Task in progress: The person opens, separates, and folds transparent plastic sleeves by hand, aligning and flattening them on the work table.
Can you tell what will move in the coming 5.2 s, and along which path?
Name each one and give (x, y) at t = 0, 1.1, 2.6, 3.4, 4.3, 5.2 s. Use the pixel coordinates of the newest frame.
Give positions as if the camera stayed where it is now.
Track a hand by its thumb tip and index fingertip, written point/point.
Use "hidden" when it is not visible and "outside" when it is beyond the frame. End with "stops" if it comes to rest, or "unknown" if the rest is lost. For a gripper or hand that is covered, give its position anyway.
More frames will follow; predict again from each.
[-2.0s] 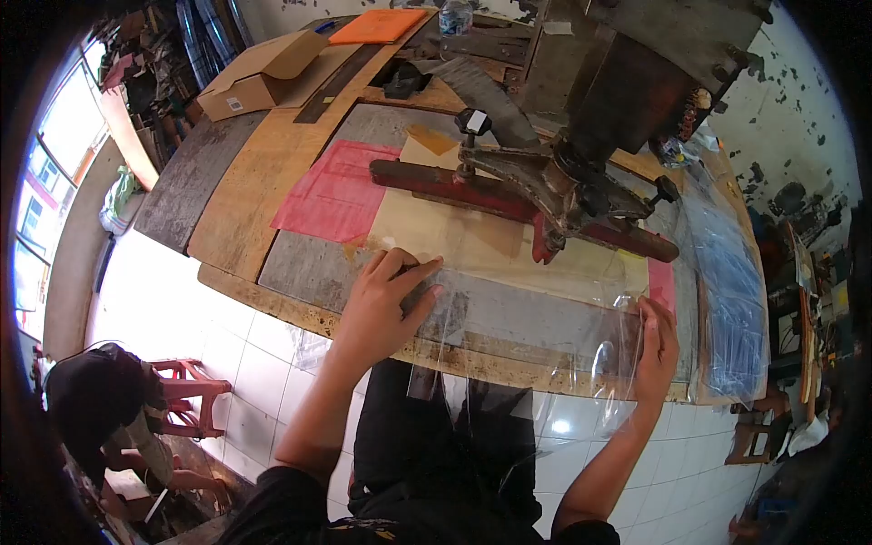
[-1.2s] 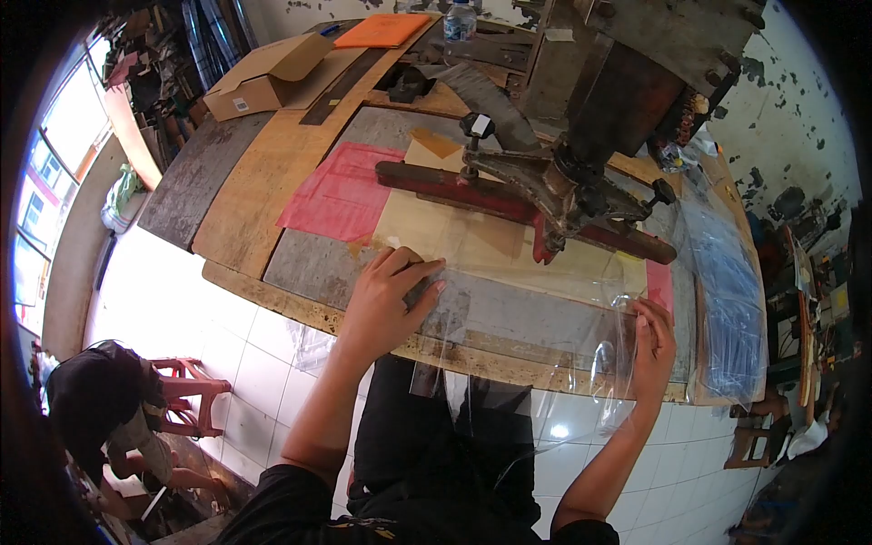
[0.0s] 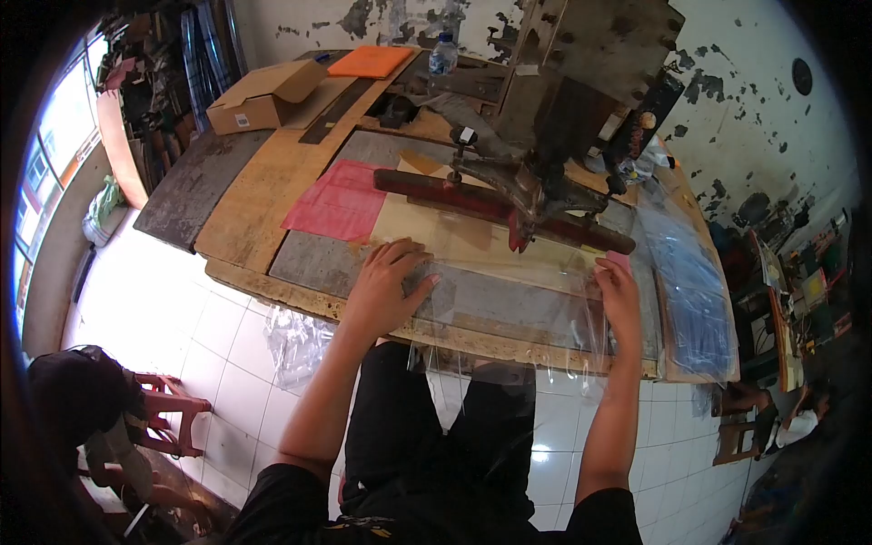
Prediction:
transparent plastic sleeve: (504, 327) (527, 354) (546, 392) (663, 399) (539, 455) (526, 485)
left hand: (431, 281)/(428, 254) (430, 292)/(445, 295) (471, 319)/(468, 309) (531, 469)/(529, 454) (388, 416)/(428, 408) (553, 448)/(561, 432)
right hand: (595, 270)/(596, 261) (671, 360)/(684, 336) (670, 400)/(688, 377) (712, 454)/(746, 425) (692, 441)/(703, 421) (556, 463)/(578, 428)

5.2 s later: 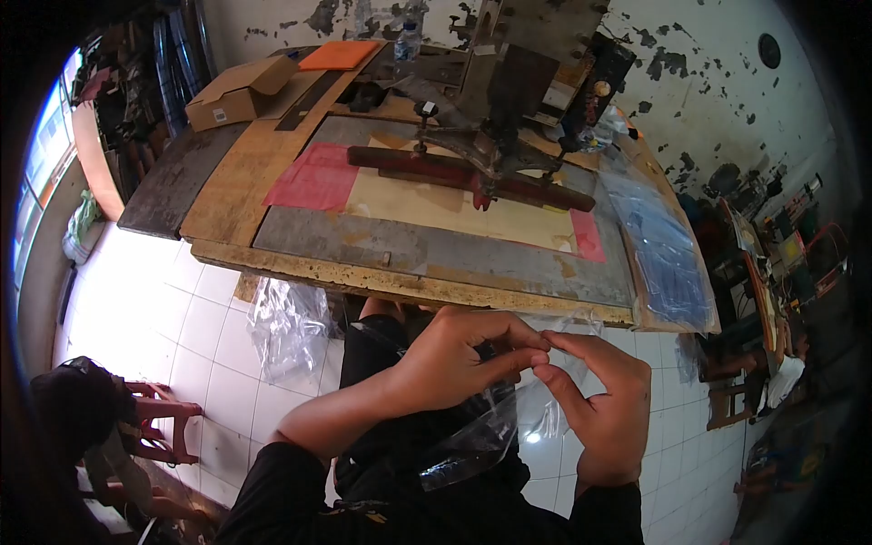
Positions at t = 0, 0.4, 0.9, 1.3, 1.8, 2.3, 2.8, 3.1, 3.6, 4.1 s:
transparent plastic sleeve: (511, 402) (513, 406) (522, 398) (532, 381) (537, 376) (509, 360) (493, 329) (489, 319) stops
left hand: (532, 362)/(537, 346) (525, 359)/(533, 335) (521, 369)/(527, 326) (457, 376)/(453, 336) (416, 317)/(401, 295) (425, 248)/(416, 207) (418, 242)/(412, 207) (412, 237)/(408, 206) stops
right hand: (537, 373)/(552, 335) (545, 354)/(553, 326) (557, 345)/(563, 329) (606, 346)/(614, 338) (668, 344)/(661, 340) (641, 300)/(631, 298) (579, 244)/(575, 246) (564, 239)/(560, 237) stops

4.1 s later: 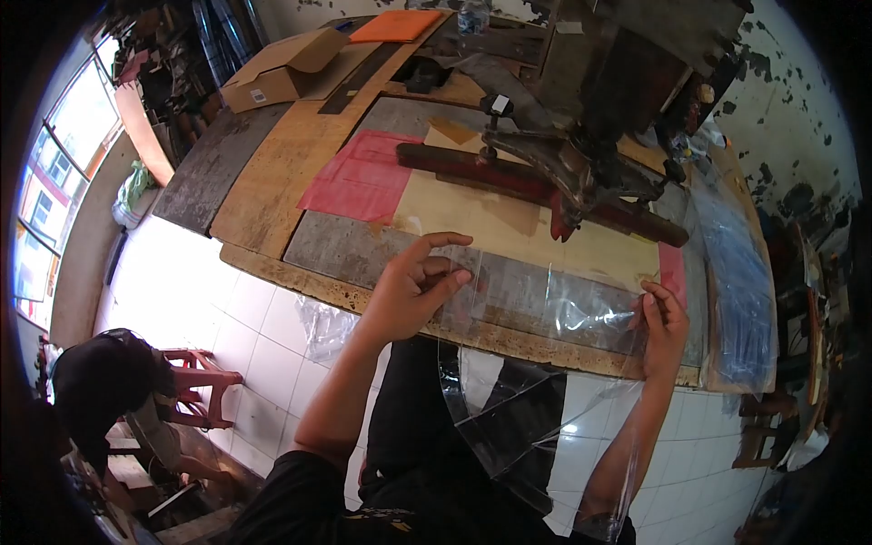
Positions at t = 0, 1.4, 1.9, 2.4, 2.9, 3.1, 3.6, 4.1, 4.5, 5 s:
transparent plastic sleeve: (545, 379) (540, 384) (563, 300) (572, 301) (574, 294) stops
left hand: (464, 275)/(463, 240) (466, 253)/(473, 236) (467, 222)/(478, 212) (486, 250)/(481, 210) (495, 244)/(492, 200) (496, 242)/(492, 202) (494, 243)/(488, 204) (494, 241)/(480, 207) stops
right hand: (648, 294)/(642, 284) (644, 290)/(649, 280) (624, 256)/(628, 251) (631, 272)/(628, 256) (632, 268)/(632, 251) (635, 266)/(633, 248) (639, 267)/(635, 255) (633, 259)/(630, 245) stops

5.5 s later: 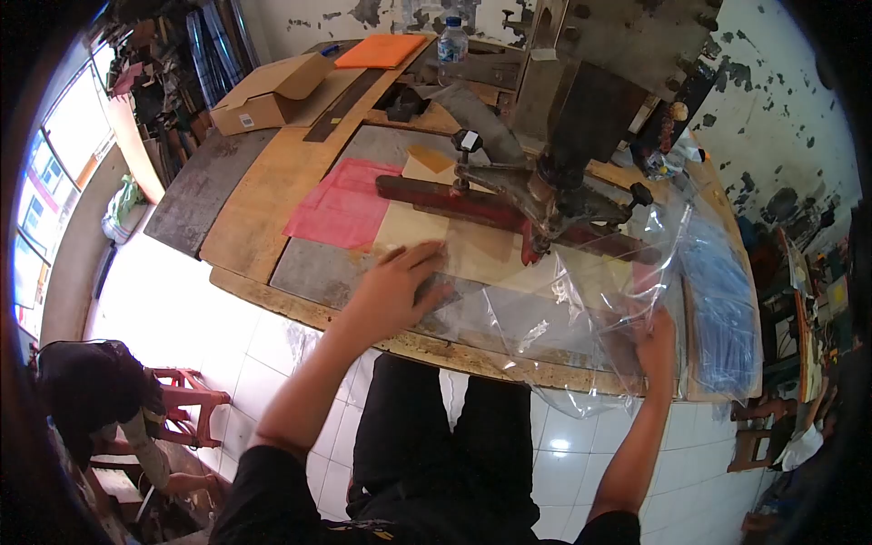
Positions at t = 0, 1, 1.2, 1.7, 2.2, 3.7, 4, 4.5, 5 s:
transparent plastic sleeve: (552, 302) (534, 311) (532, 311) (534, 310) (535, 310) (538, 292) (540, 386) (516, 426) (485, 459)
left hand: (442, 289)/(440, 258) (429, 316)/(428, 290) (430, 316)/(429, 289) (430, 316)/(429, 289) (430, 314)/(429, 289) (431, 326)/(428, 295) (436, 419)/(460, 388) (507, 431)/(546, 408) (509, 474)/(533, 401)
right hand: (637, 311)/(636, 305) (644, 336)/(641, 325) (644, 336)/(642, 325) (644, 336)/(642, 325) (646, 335)/(643, 324) (640, 314)/(637, 305) (664, 381)/(670, 359) (657, 407)/(654, 388) (590, 427)/(606, 411)

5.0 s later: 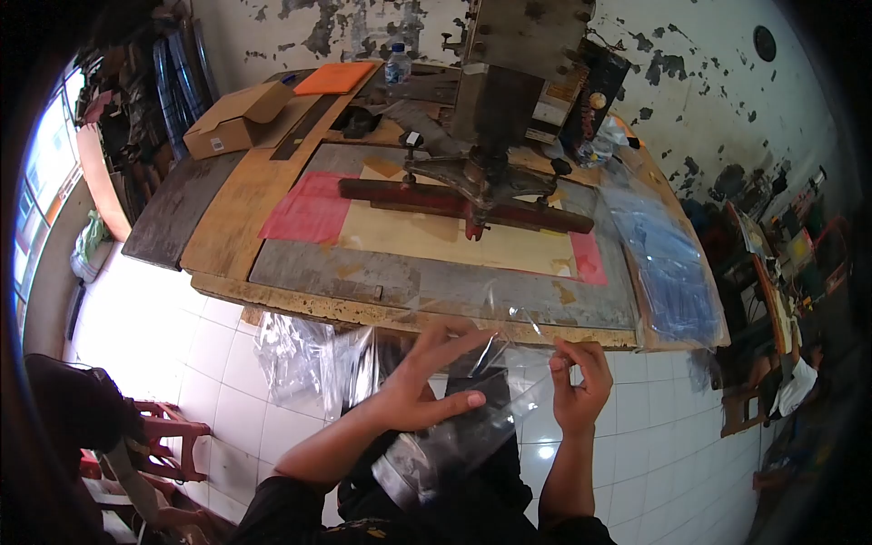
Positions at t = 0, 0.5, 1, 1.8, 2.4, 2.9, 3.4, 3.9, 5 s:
transparent plastic sleeve: (456, 395) (442, 369) (432, 369) (453, 366) (457, 373) (460, 363) stops
left hand: (480, 402)/(486, 325) (430, 365)/(449, 357) (440, 341)/(449, 322) (429, 318)/(422, 306) (438, 317)/(434, 309) (407, 285)/(401, 282) stops
right hand: (549, 358)/(559, 340) (485, 413)/(501, 339) (488, 414)/(512, 346) (475, 436)/(516, 361) (555, 297)/(553, 272) (599, 176)/(597, 170) (615, 169)/(631, 175) (601, 167)/(624, 164) (612, 175)/(634, 163)

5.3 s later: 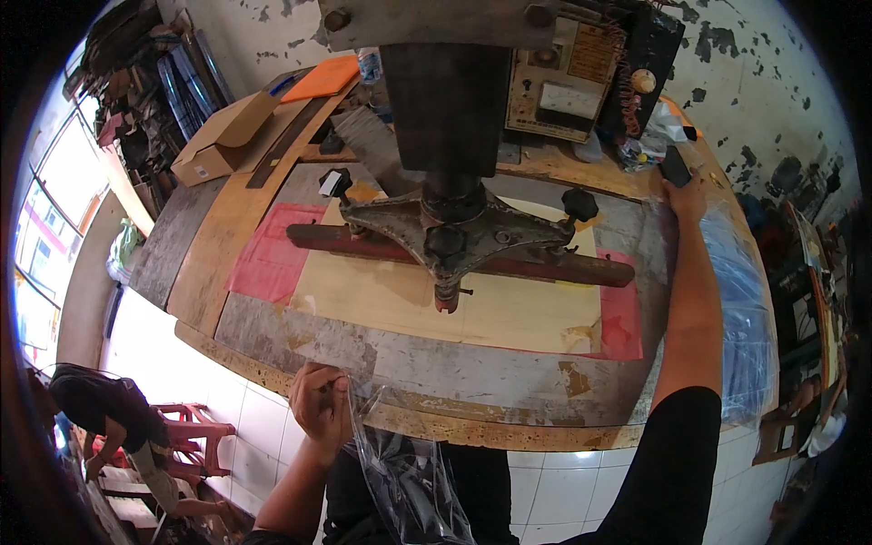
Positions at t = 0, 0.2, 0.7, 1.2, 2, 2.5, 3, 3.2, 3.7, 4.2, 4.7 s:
transparent plastic sleeve: (406, 480) (405, 479) (409, 480) (407, 484) (373, 530) outside outside outside outside (428, 490) (422, 484)
black phone: (674, 166) (675, 166) (675, 169) (673, 171) (646, 374) hidden hidden hidden hidden hidden hidden
left hand: (343, 374)/(335, 374) (343, 374)/(335, 373) (341, 374)/(334, 373) (344, 373)/(337, 371) (361, 459)/(349, 458) (363, 509)/(346, 508) (357, 513)/(339, 492) (355, 514)/(341, 501) (357, 521)/(346, 508) (344, 460)/(344, 449) (344, 489)/(348, 483)
right hand: (664, 181)/(694, 168) (665, 181)/(693, 167) (665, 181)/(692, 170) (662, 178)/(690, 173) (381, 531)/(394, 476) (367, 523)/(365, 502) (397, 528)/(405, 507) (405, 526)/(413, 508) (420, 529)/(426, 517) (557, 449)/(561, 438) (559, 441)/(554, 442)

